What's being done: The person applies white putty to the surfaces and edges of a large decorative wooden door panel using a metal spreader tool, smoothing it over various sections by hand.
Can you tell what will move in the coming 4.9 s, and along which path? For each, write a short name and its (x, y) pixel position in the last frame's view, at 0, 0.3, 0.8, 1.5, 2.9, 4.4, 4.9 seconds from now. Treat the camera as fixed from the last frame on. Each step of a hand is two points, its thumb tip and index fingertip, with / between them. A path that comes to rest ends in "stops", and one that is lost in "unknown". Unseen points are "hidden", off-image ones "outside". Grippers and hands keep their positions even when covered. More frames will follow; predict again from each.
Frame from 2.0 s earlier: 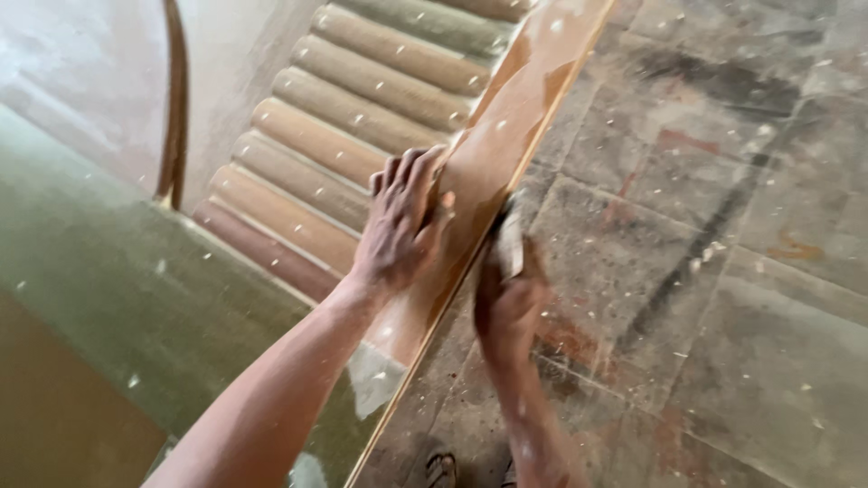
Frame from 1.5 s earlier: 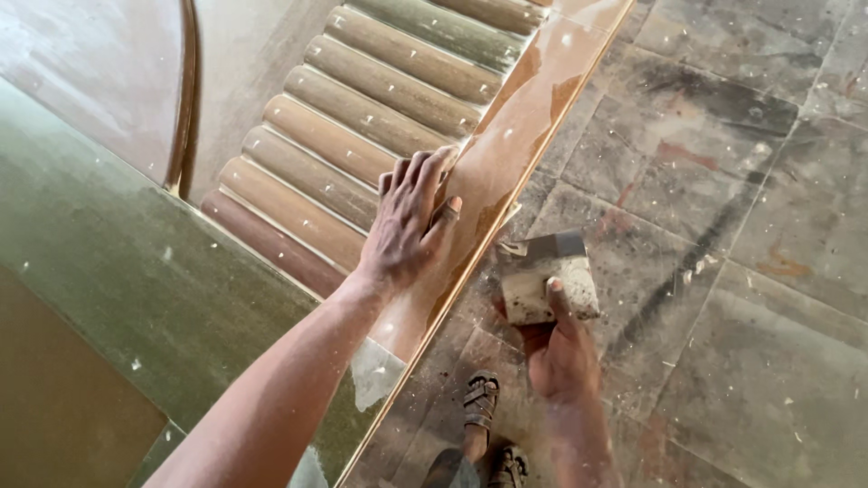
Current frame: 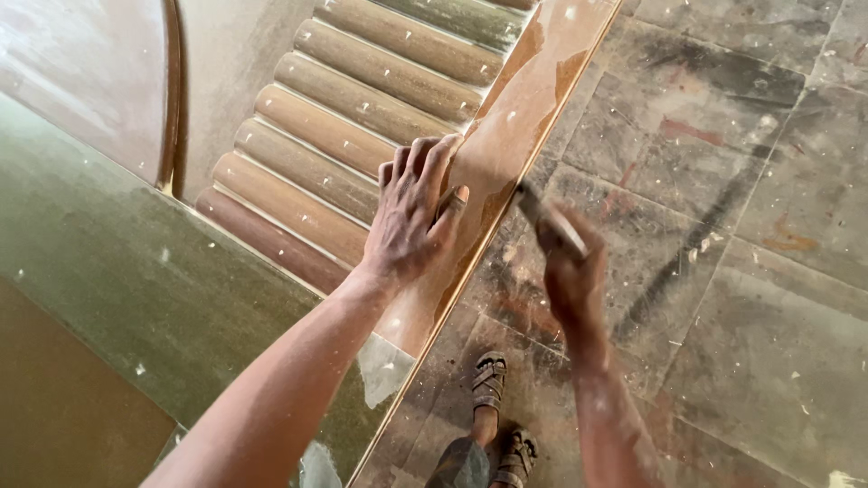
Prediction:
metal putty spreader: (549, 221) (506, 296) (602, 155) (556, 174) (634, 40) (663, 43) (665, 71)
left hand: (463, 195)/(455, 139) (467, 196)/(461, 137) (465, 180)/(459, 123) outside outside outside outside
right hand: (549, 225)/(542, 213) (503, 293)/(500, 278) (593, 163)/(593, 153) (547, 178)/(555, 160) (637, 45)/(628, 35) (649, 53)/(651, 32) (663, 70)/(658, 61)

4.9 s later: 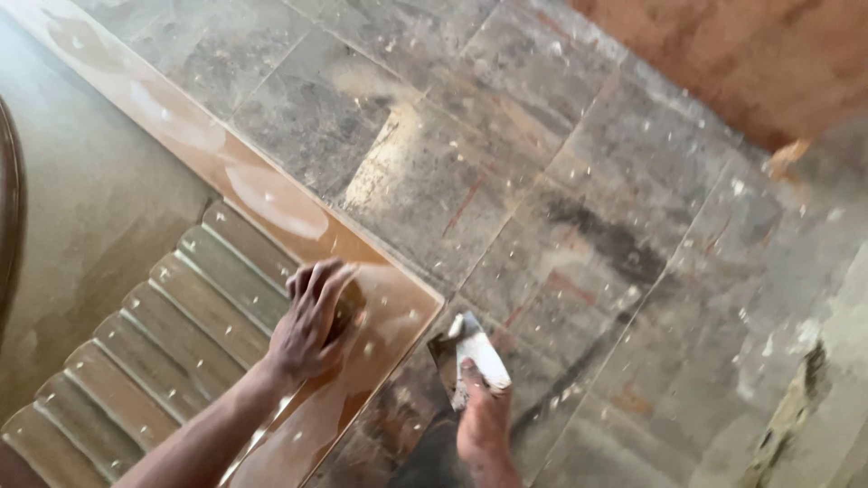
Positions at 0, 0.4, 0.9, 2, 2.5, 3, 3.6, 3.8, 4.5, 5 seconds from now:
metal putty spreader: (468, 359) (561, 247) (491, 126) outside outside outside outside outside outside outside
left hand: (362, 315)/(353, 266) (357, 301)/(347, 281) (442, 149)/(443, 157) outside outside outside outside outside outside outside
right hand: (465, 362)/(467, 345) (561, 253)/(564, 233) (499, 121)/(485, 108) outside outside outside outside outside outside outside

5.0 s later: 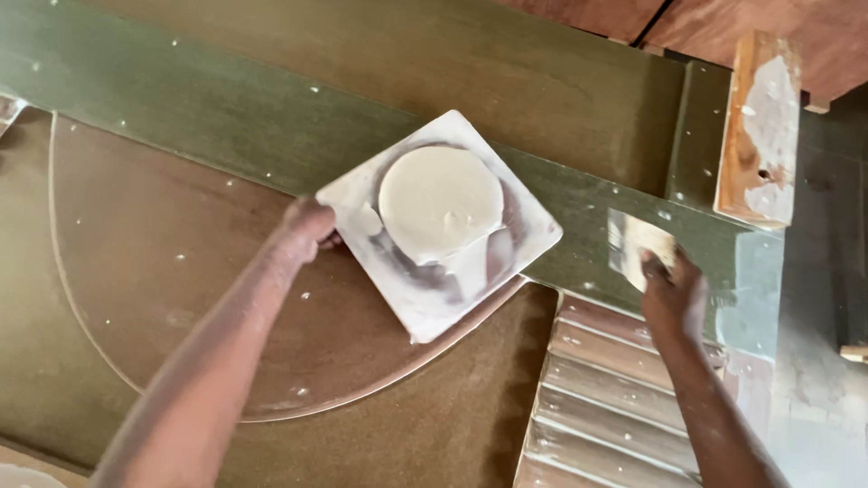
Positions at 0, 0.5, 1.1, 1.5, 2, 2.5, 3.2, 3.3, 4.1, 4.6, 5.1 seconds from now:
metal putty spreader: (640, 249) (500, 202) (436, 223) (417, 260) (445, 273) (430, 235) (409, 281) (424, 266) (420, 285) (409, 275) (457, 279)
square tray of white putty: (439, 225) (409, 210) (409, 202) (410, 205) stops
left hand: (332, 211)/(345, 210) (334, 262)/(328, 250) (353, 293)/(346, 259) (354, 297)/(330, 251) (353, 296)/(333, 255) (353, 295)/(334, 254) (354, 292)/(337, 252) (352, 293)/(335, 254) stops
right hand: (645, 258)/(647, 248) (506, 211)/(514, 213) (453, 222)/(465, 222) (427, 269)/(423, 260) (445, 275)/(436, 269) (432, 256)/(426, 242) (408, 290)/(401, 275) (424, 262)/(428, 256) (439, 288)/(424, 277) (442, 270)/(412, 260) (480, 290)/(462, 269)

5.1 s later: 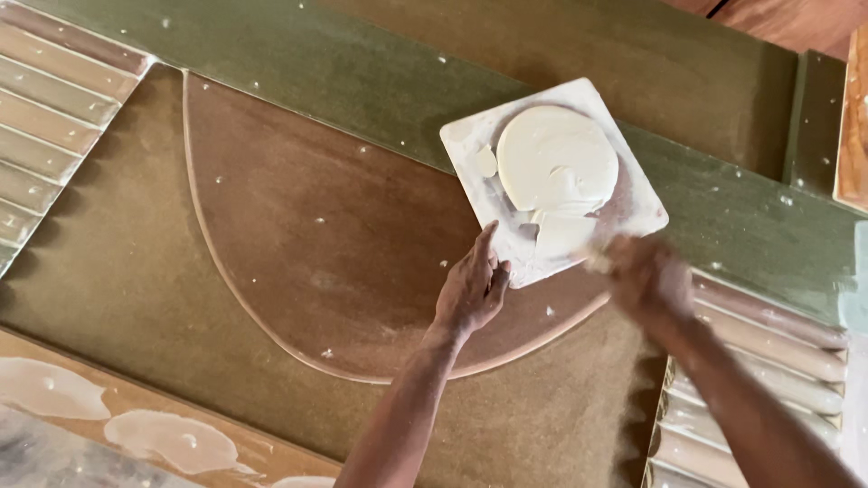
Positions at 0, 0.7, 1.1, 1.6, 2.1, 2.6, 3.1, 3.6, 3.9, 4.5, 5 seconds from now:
metal putty spreader: (597, 253) (686, 322) outside outside outside (858, 287) (826, 327) (861, 295) outside outside outside
square tray of white putty: (553, 182) (552, 181) (526, 185) stops
left hand: (508, 264)/(494, 223) (503, 268)/(491, 227) (738, 403)/(740, 375) (834, 394)/(849, 363) outside outside/(863, 331) outside outside outside/(863, 332) outside outside
right hand: (626, 264)/(602, 244) (687, 338)/(690, 301) outside outside outside (853, 301)/(847, 307) (840, 335)/(832, 338) (864, 303)/(848, 296) outside outside/(861, 270) outside/(863, 326)

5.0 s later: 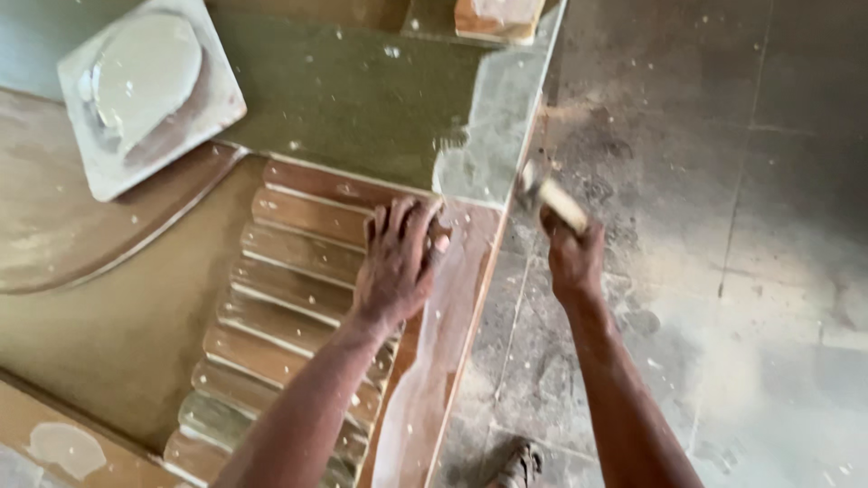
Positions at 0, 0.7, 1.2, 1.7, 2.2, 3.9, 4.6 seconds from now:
metal putty spreader: (552, 199) (528, 250) (556, 257) (519, 299) (524, 345) outside outside
left hand: (444, 234)/(436, 199) (441, 237)/(436, 204) (442, 237)/(436, 207) (442, 235)/(434, 204) (442, 234)/(435, 206) (421, 288)/(434, 261) (397, 432)/(403, 387)
right hand: (554, 213)/(548, 203) (518, 264)/(517, 259) (556, 264)/(547, 249) (519, 305)/(507, 297) (518, 357)/(512, 357) outside outside

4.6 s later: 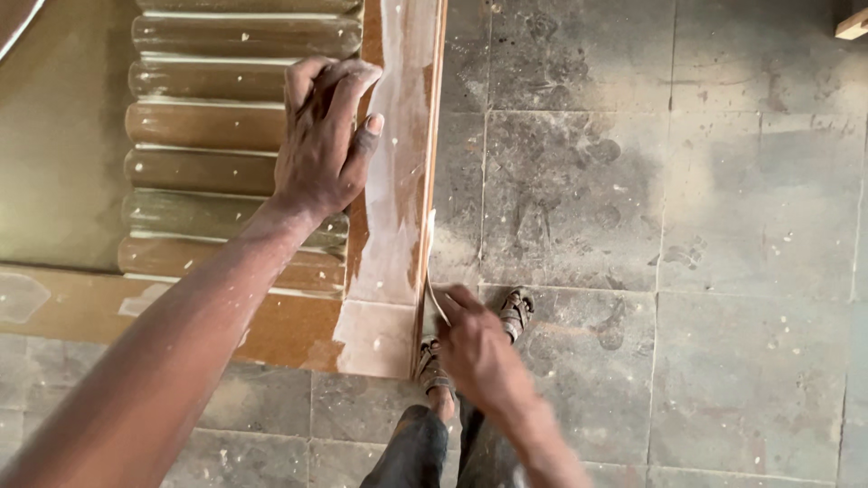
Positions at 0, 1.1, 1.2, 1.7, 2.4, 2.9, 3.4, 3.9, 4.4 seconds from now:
metal putty spreader: (437, 301) (454, 360) (440, 370) (478, 304) (455, 388) (448, 430) (415, 396) (339, 380) (411, 404)
left hand: (378, 117)/(374, 74) (376, 116)/(364, 57) (376, 114)/(369, 61) (378, 119)/(369, 61) (381, 115)/(370, 81) (354, 231)/(372, 176) (350, 296)/(366, 262) (343, 311)/(364, 271) (346, 286)/(366, 254)
right hand: (459, 315)/(449, 309) (453, 370)/(450, 346) (438, 385)/(433, 362) (489, 324)/(477, 300) (460, 391)/(448, 377) (441, 441)/(459, 426) (399, 406)/(413, 403) (326, 378)/(331, 368) (398, 419)/(421, 406)

